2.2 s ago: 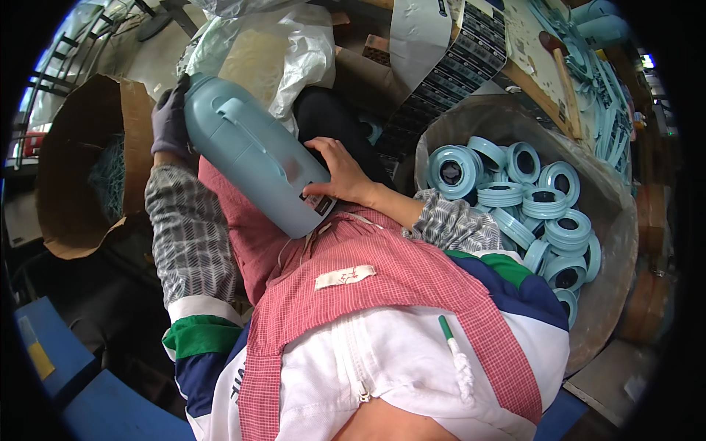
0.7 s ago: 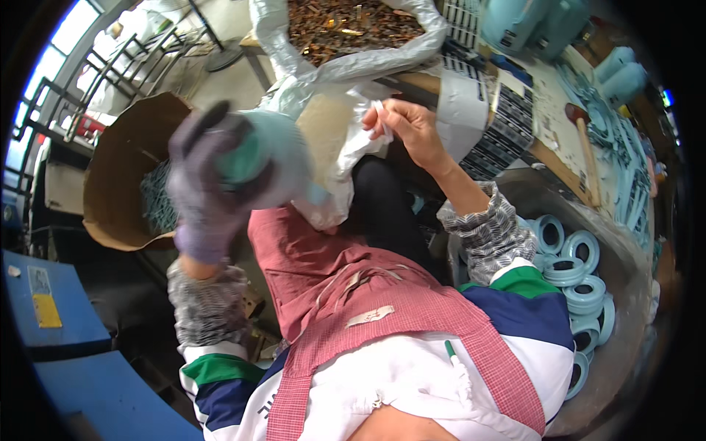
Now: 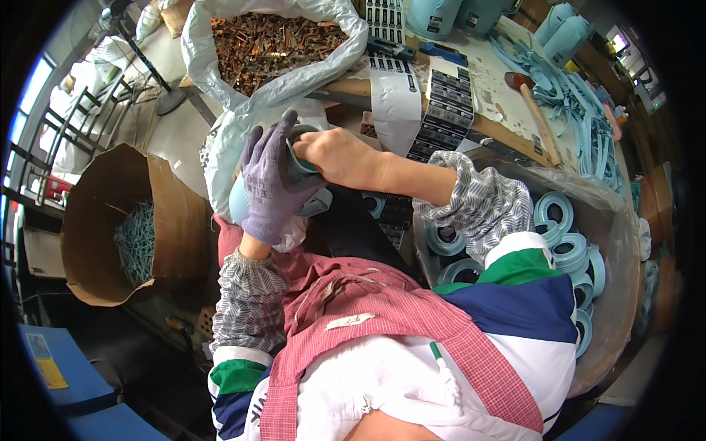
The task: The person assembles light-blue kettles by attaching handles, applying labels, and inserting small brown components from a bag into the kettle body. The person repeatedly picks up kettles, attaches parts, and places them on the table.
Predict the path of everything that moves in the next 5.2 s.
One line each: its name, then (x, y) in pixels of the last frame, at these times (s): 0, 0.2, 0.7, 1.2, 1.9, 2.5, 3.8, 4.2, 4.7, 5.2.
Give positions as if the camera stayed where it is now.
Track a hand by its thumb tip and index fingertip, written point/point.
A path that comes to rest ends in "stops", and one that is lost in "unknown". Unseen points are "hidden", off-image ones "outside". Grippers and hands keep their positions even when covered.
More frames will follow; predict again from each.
light-blue kettle body: (281, 182) (280, 185) (250, 220) (315, 260) (326, 278) (324, 263) (288, 284) (290, 283) (350, 251) (297, 227)
small copper-brown strip: hidden hidden hidden (281, 52) (284, 238) (297, 241) hidden hidden (332, 210) (295, 161)
black rectangular label: hidden hidden (334, 182) (346, 205) (358, 210) (371, 215) (363, 269) (364, 267) hidden hidden
left hand: (322, 176)/(296, 121) (323, 185)/(304, 129) (141, 260)/(135, 239) (264, 251)/(261, 237) (280, 253)/(285, 241) (281, 251)/(278, 240) (291, 322)/(254, 296) (291, 320)/(263, 297) (259, 263)/(258, 238) (192, 166)/(202, 163)
right hand: (312, 159)/(302, 159) (313, 170)/(305, 167) (287, 50)/(285, 48) (291, 56)/(293, 53) (300, 230)/(300, 228) (275, 75)/(277, 76) (295, 304)/(292, 296) (298, 312)/(297, 302) (343, 222)/(340, 211) (405, 132)/(401, 124)

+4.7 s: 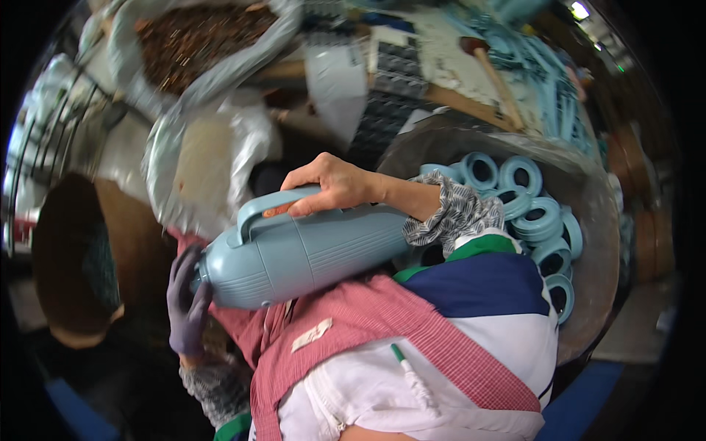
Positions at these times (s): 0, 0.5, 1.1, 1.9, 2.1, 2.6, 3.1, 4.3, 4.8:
light-blue kettle body: (303, 251) (247, 230) (233, 246) (208, 272) (193, 272) (217, 231) (198, 334) (212, 243) (217, 239)
small copper-brown strip: (278, 209) (235, 159) (249, 198) hidden hidden hidden hidden hidden hidden
light-blue threaded base cap: hidden hidden hidden (346, 277) (339, 280) (248, 182) hidden (287, 287) (291, 288)
narrow black logo sticker: hidden hidden hidden hidden hidden hidden hidden (193, 241) (196, 223)
left hand: (212, 279)/(206, 252) (127, 187)/(138, 180) (139, 190)/(145, 188) (108, 261)/(115, 258) (104, 309)/(119, 298) (156, 304)/(158, 289) (153, 435)/(138, 415) (169, 231)/(145, 200) (192, 229)/(152, 189)
right hand: (291, 222)/(288, 209) (353, 111)/(348, 103) (390, 64)/(385, 62) (354, 275)/(338, 266) (355, 283)/(330, 260) (269, 230)/(251, 195) (241, 243)/(240, 250) (200, 229)/(202, 226) (201, 217)/(207, 207)

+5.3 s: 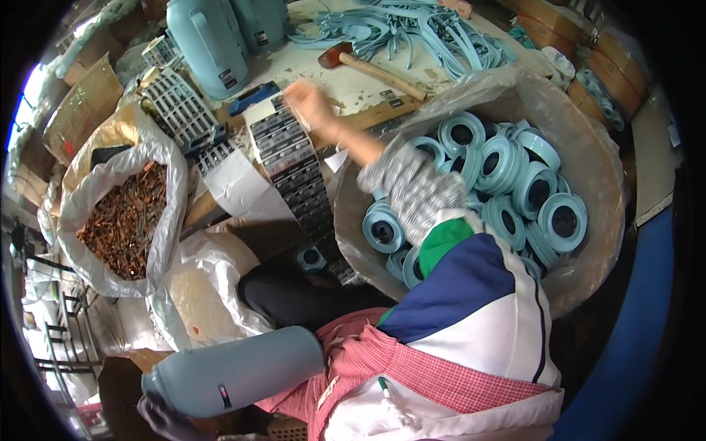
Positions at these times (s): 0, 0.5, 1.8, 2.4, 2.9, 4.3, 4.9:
light-blue kettle body: (235, 373) (285, 346) (282, 392) (288, 395) (225, 390) (183, 83) (183, 83)
light-blue kettle body: hidden hidden hidden hidden hidden (153, 389) (212, 438)
light-blue arched carrying handle: hidden hidden (186, 369) (191, 367) (350, 433) hidden hidden
left hand: (154, 396)/(149, 390) (224, 383)/(212, 370) (247, 405)/(246, 399) (249, 402)/(249, 392) outside (204, 411)/(193, 418) outside
right hand: (292, 102)/(290, 97) (392, 42)/(396, 48) (243, 359)/(238, 361) (248, 339)/(243, 339) (200, 365)/(197, 366) (184, 215)/(170, 216) (254, 418)/(234, 414)

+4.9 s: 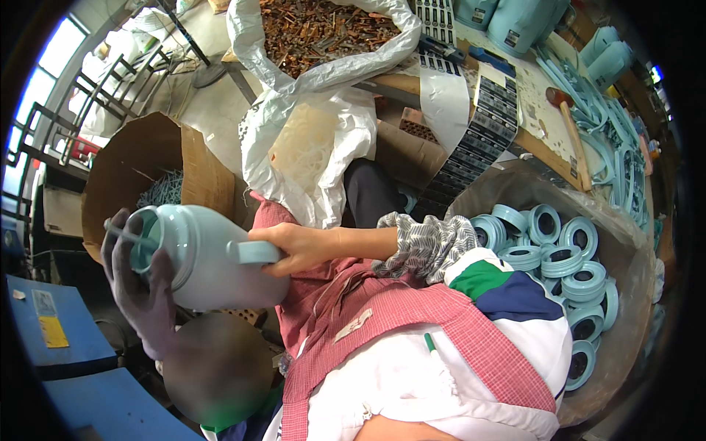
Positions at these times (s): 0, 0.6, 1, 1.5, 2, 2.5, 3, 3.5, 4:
light-blue kettle body: (210, 259) (206, 290) (87, 205) (340, 159) (339, 172) (336, 189) (291, 211) (291, 241) (285, 253)
black rectangular label: hidden hidden hidden hidden hidden hidden (504, 85) (514, 80) (352, 285)
left hand: (159, 251)/(136, 222) (155, 311)/(136, 298) (80, 202)/(64, 201) (369, 161)/(325, 99) (371, 184)/(341, 115) (318, 203)/(322, 173) (199, 119)/(208, 120) (203, 170)/(214, 170) (202, 195)/(226, 186)
right hand: (266, 275)/(249, 256) (311, 172)/(312, 169) (375, 121)/(371, 116) (385, 123)/(374, 128) (359, 166)/(348, 162) (415, 119)/(397, 118) (507, 80)/(506, 77) (507, 79)/(509, 75) (346, 276)/(332, 250)

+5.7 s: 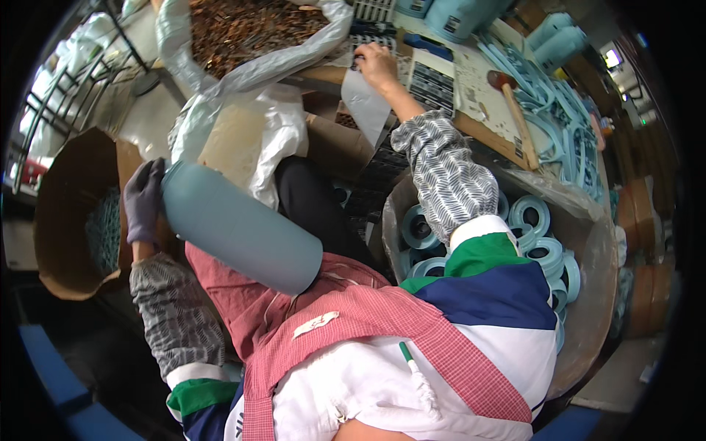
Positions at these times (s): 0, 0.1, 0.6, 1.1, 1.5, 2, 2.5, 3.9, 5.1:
light-blue kettle body: (240, 226) (240, 231) (231, 242) (224, 243) (227, 241) (225, 241) (222, 243) (235, 270) (284, 273)
narrow black logo sticker: (357, 60) (360, 58) (225, 236) (212, 236) (214, 230) (212, 249) (214, 235) hidden hidden
left hand: (158, 167)/(161, 164) (161, 172)/(162, 168) (185, 229)/(163, 200) (197, 236)/(172, 199) (207, 241)/(172, 195) (189, 222)/(174, 194) (203, 237)/(174, 193) (202, 225)/(190, 216) (211, 225)/(212, 210)
right hand: (355, 62)/(354, 54) (361, 59)/(360, 53) (228, 222)/(229, 218) (215, 223)/(221, 221) (221, 217)/(225, 216) (216, 236)/(220, 237) (222, 221)/(226, 219) (227, 119)/(224, 113) (221, 217)/(209, 218)

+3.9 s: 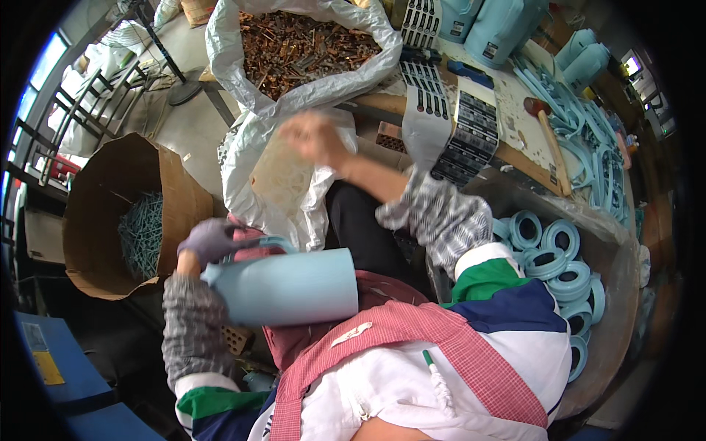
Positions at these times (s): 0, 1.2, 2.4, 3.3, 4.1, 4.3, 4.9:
light-blue kettle body: (285, 288) (337, 294) (339, 290) (310, 283) (315, 284) (312, 286) (299, 301)
small copper-brown strip: hidden (274, 247) (305, 252) hidden hidden hidden hidden
small copper-brown strip: hidden hidden hidden hidden hidden (299, 52) (285, 294)
black rectangular label: hidden hidden (380, 233) (380, 266) (385, 276) (384, 277) (374, 294)
left hand: (254, 244)/(239, 233) (266, 244)/(268, 230) (292, 262)/(290, 261) (290, 281)/(289, 270) (287, 270)/(291, 262) (276, 269)/(272, 252) (287, 323)/(265, 298)
right hand: (283, 141)/(280, 135) (280, 239)/(268, 239) (285, 144)/(290, 140) (307, 75)/(307, 71) (310, 77)/(307, 66) (295, 66)/(289, 57) (301, 295)/(294, 288)

